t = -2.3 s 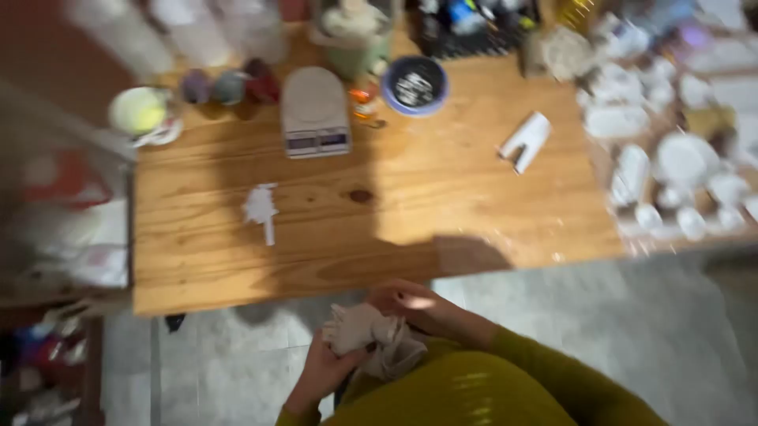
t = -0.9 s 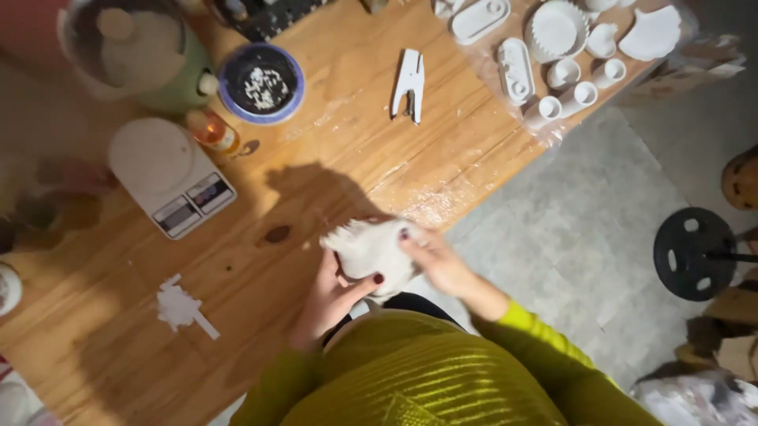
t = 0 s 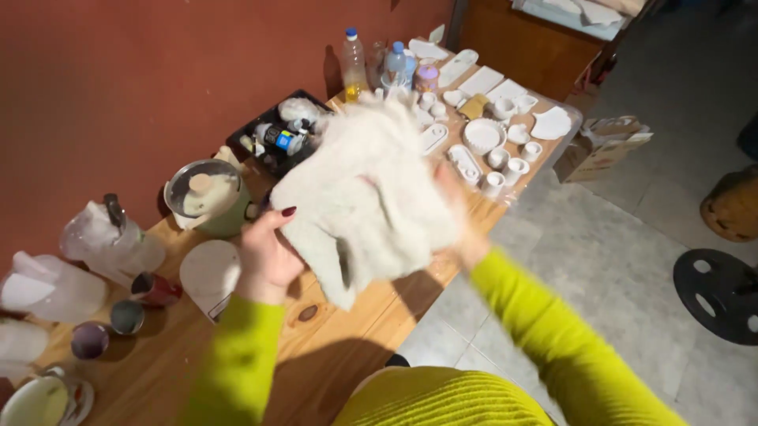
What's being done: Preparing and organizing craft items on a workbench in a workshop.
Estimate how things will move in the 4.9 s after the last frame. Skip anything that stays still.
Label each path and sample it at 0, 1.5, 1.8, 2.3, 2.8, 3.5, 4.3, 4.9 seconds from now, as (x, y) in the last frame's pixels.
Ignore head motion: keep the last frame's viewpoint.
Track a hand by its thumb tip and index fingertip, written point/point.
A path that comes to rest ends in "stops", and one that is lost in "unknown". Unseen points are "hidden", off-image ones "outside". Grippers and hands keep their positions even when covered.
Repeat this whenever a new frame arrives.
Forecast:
off-white cloth rag: (367, 199) (380, 282) (367, 300) (354, 264) (415, 261) (394, 239) (545, 182) (461, 165)
left hand: (291, 213)/(313, 178) (371, 260)/(378, 238) (352, 260)/(356, 246) (340, 284)/(350, 274) (370, 300)/(390, 293) (366, 385)/(394, 391) (511, 231)/(493, 207) (517, 201)/(516, 196)
right hand: (432, 165)/(393, 168) (355, 259)/(350, 248) (365, 283)/(355, 261) (377, 291)/(371, 249) (423, 265)/(419, 257) (415, 265)/(400, 246) (557, 198)/(558, 185) (455, 203)/(453, 192)

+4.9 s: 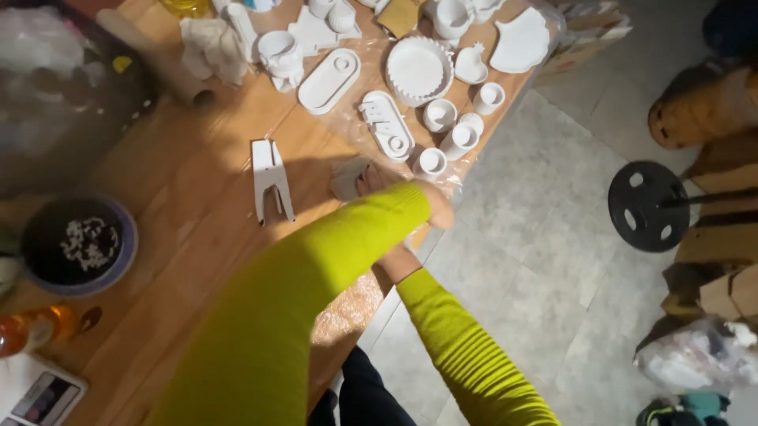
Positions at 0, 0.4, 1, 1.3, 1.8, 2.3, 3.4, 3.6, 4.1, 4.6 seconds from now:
off-white cloth rag: (352, 180) (263, 307) (304, 343) (304, 343) (304, 343) (304, 343) (304, 343) (246, 336) (347, 186) (269, 306)
left hand: (441, 193)/(442, 180) (445, 258)/(440, 220) (370, 195)/(365, 159) (373, 206)/(357, 152) (377, 232)/(358, 153) (376, 234)/(358, 151) (279, 265)/(264, 241) (213, 313)/(212, 299) (154, 382)/(150, 364) (133, 402)/(133, 383)
right hand: (350, 219)/(348, 200) (339, 270)/(341, 264) (379, 171)/(382, 175) (377, 169)/(382, 175) (381, 188)/(389, 196) (375, 203)/(388, 205) (366, 246)/(358, 240) (275, 346)/(272, 303) (370, 214)/(359, 180) (312, 320)/(283, 299)

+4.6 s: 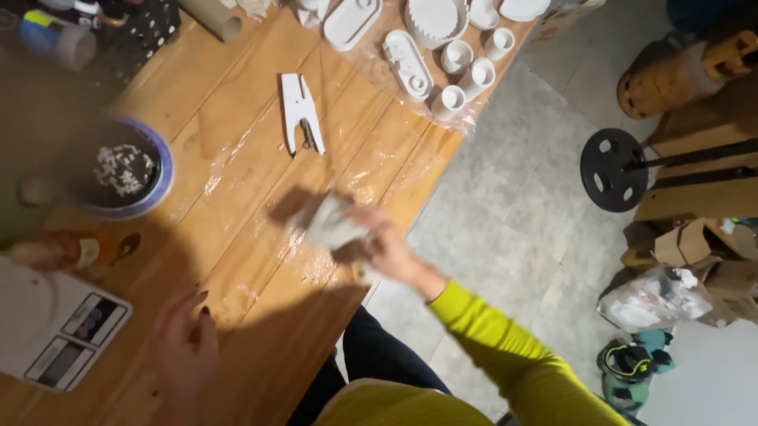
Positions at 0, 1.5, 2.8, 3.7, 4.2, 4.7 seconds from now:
off-white cloth rag: (335, 225) (417, 103) (246, 266) (258, 168) (245, 68) (203, 230)
white plier stapler: (300, 112) (300, 112) (300, 112) (303, 20) (296, 20) (285, 20)
left hand: (209, 315)/(207, 298) (440, 114)/(421, 87) (268, 265)/(243, 256) (285, 183)/(254, 162) (265, 60)/(237, 47) (258, 172)/(233, 172)
right hand: (366, 245)/(344, 223) (460, 148)/(452, 125) (460, 147)/(451, 124) (309, 32)/(303, 35) (304, 15)/(280, 39) (296, 13)/(278, 28)

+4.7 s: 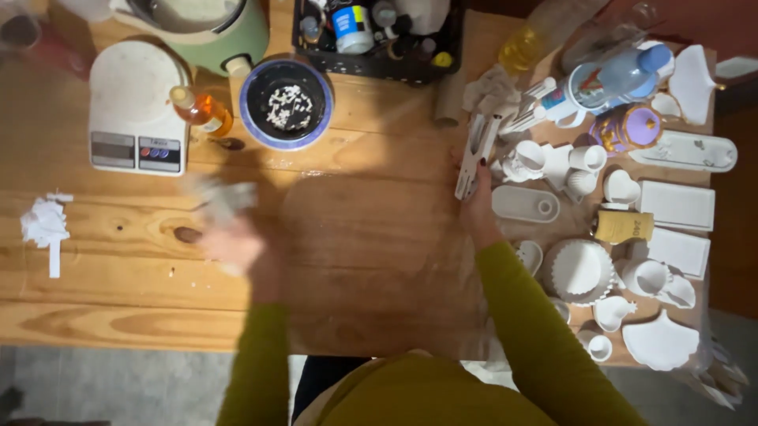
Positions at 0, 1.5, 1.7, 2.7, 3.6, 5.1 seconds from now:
off-white cloth rag: (223, 206) (257, 254) (163, 288) outside (241, 291) (177, 279)
white plier stapler: (476, 154) (473, 159) (435, 149) (390, 165) stops
small black bowl: (287, 103) (287, 103) (287, 103) (287, 103) (303, 111) outside
left hand: (312, 214)/(301, 194) (274, 268)/(270, 242) (193, 300)/(171, 268) outside (292, 133)/(295, 154) outside
right hand: (482, 165)/(462, 155) (477, 167)/(462, 159) (438, 161)/(440, 161) outside (273, 307)/(303, 289) (44, 229)/(81, 183)

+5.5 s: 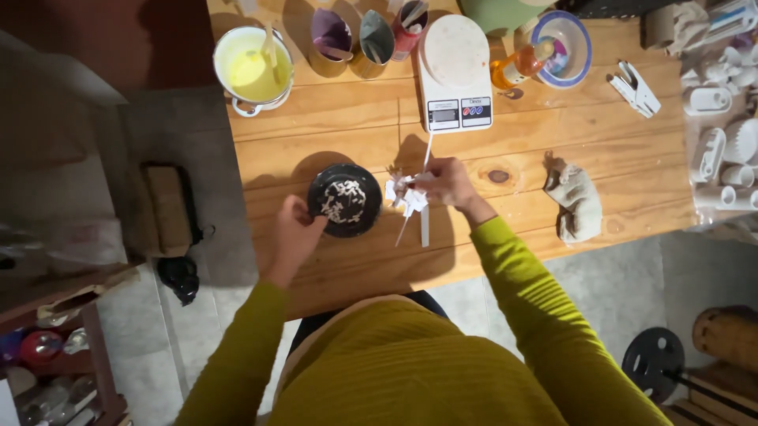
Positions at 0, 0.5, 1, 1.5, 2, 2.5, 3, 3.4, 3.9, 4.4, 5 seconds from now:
bunch of white paper scraps: (405, 195) (351, 198) stops
long thin white paper strip: (415, 189) (369, 180) (374, 170) (393, 167) (367, 216) (381, 248) (395, 282) (390, 236) (383, 222) (365, 202) (360, 221)
left hand: (322, 218)/(308, 212) (326, 215)/(315, 211) (357, 213)/(352, 192) (353, 212)/(360, 215) (353, 218)/(353, 211) (358, 244)/(362, 246) (372, 324)/(388, 296) (390, 243)/(390, 241) (378, 220)/(383, 228) (339, 195)/(356, 202) (356, 222)/(361, 222)
right hand: (414, 189)/(420, 181) (366, 197)/(371, 186) (364, 190)/(359, 183) (373, 190)/(366, 182) (375, 221)/(370, 212) (391, 250)/(389, 253) (414, 278)/(411, 284) (392, 225)/(387, 226) (391, 214)/(385, 207) (393, 203)/(391, 196) (376, 221)/(377, 221)

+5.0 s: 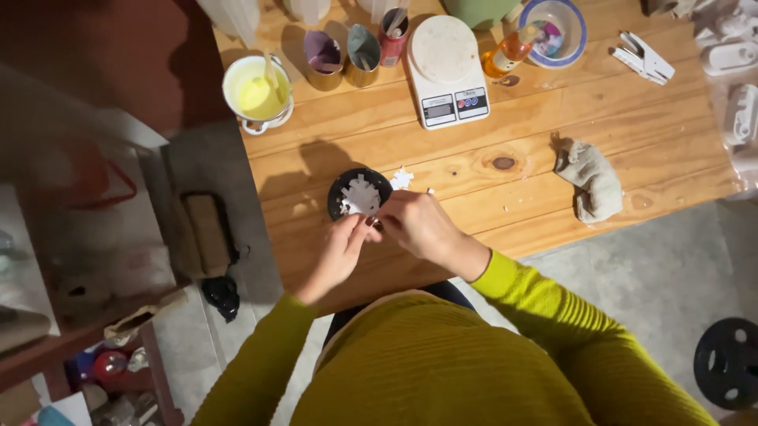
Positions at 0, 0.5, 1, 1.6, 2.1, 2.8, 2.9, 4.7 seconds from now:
off-white cloth rag: (591, 181) (591, 181) (591, 181) (591, 181) (591, 181) (604, 163) (594, 162) (549, 182)
small black bowl: (360, 199) (360, 199) (360, 199) (360, 199) (360, 199) (331, 201) (322, 203) hidden
bunch of white paper scraps: (360, 196) (360, 196) (360, 196) (360, 196) (360, 196) (335, 196) (326, 198) hidden
long thin white paper strip: (370, 221) (365, 230) (347, 222) (342, 214) (338, 207) (300, 210) (292, 210) hidden
short wide white paper strip: (425, 223) (425, 223) (433, 220) (438, 218) (352, 202) (319, 197) (309, 198) hidden
left hand: (367, 223)/(373, 222) (353, 206)/(375, 196) (331, 189)/(344, 200) (366, 211)/(360, 187) (314, 214)/(301, 199) (303, 234)/(288, 212) (296, 237)/(284, 237) unknown
right hand: (384, 219)/(384, 219) (378, 222)/(373, 211) (413, 218)/(407, 199) (428, 209)/(435, 205) (420, 223)/(410, 202) (594, 177)/(606, 159) (583, 175)/(598, 159) (550, 197)/(556, 189)

